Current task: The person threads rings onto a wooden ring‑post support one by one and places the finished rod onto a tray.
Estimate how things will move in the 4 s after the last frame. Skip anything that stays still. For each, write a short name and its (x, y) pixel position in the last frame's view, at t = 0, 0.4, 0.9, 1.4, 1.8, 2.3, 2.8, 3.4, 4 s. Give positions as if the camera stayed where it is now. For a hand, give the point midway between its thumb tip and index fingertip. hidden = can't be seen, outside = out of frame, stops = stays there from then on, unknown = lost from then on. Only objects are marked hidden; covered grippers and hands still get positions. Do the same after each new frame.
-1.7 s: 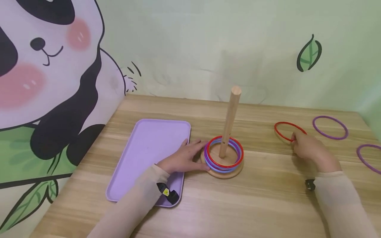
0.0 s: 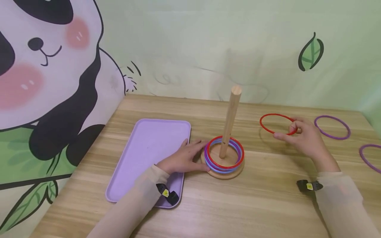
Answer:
red plastic ring: (279, 124) (279, 122) (282, 119) (280, 113) (274, 109) (283, 101) (279, 102) (281, 84) (269, 80)
right hand: (274, 133) (274, 133) (277, 129) (276, 123) (272, 119) (281, 116) (277, 117) (282, 102) (271, 99)

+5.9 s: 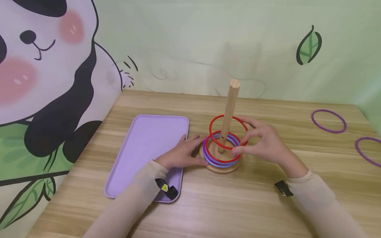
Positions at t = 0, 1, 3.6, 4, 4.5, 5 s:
red plastic ring: (229, 132) (225, 144) (229, 145) stops
purple plastic ring: hidden hidden (321, 123) (321, 115) (272, 131) (271, 131)
right hand: (232, 148) (227, 154) (313, 123) (302, 120) (270, 137) (269, 139)

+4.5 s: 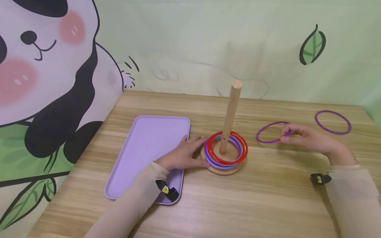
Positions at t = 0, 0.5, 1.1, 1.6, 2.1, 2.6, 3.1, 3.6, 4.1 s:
purple plastic ring: (274, 132) (272, 133) (276, 127) (282, 118) (287, 111) (291, 105) (294, 103) (300, 99) (306, 97)
right hand: (273, 139) (272, 140) (274, 138) (281, 130) (285, 126) (289, 118) (290, 118) (296, 118) (301, 118)

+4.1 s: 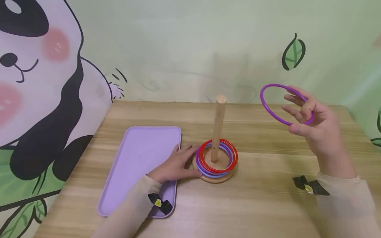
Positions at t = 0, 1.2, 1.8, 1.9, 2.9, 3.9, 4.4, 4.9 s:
purple plastic ring: (287, 105) (249, 90) (235, 93) (233, 94) (226, 118) (226, 133) (224, 138) (221, 143)
right hand: (284, 125) (251, 113) (239, 116) (238, 117) (231, 137) (230, 150) (228, 151) (227, 157)

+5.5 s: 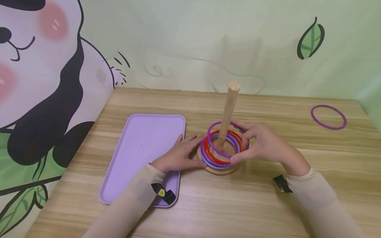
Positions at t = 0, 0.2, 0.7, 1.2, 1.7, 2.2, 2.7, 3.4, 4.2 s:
purple plastic ring: (329, 117) (329, 117) (329, 117) (329, 117) (329, 117) (329, 117) (329, 117) (311, 124) (318, 115)
right hand: (233, 154) (234, 156) (232, 157) (221, 152) (220, 152) (247, 129) (310, 120) (297, 133) (301, 124)

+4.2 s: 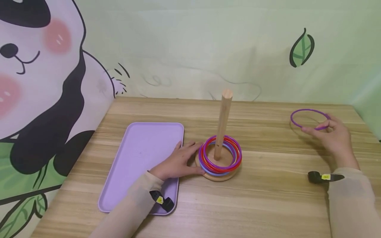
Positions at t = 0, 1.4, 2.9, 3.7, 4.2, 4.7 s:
purple plastic ring: (311, 120) (306, 102) (305, 91) (288, 92) (264, 90) (250, 98)
right hand: (297, 129) (296, 118) (298, 107) (286, 109) (266, 107) (250, 115)

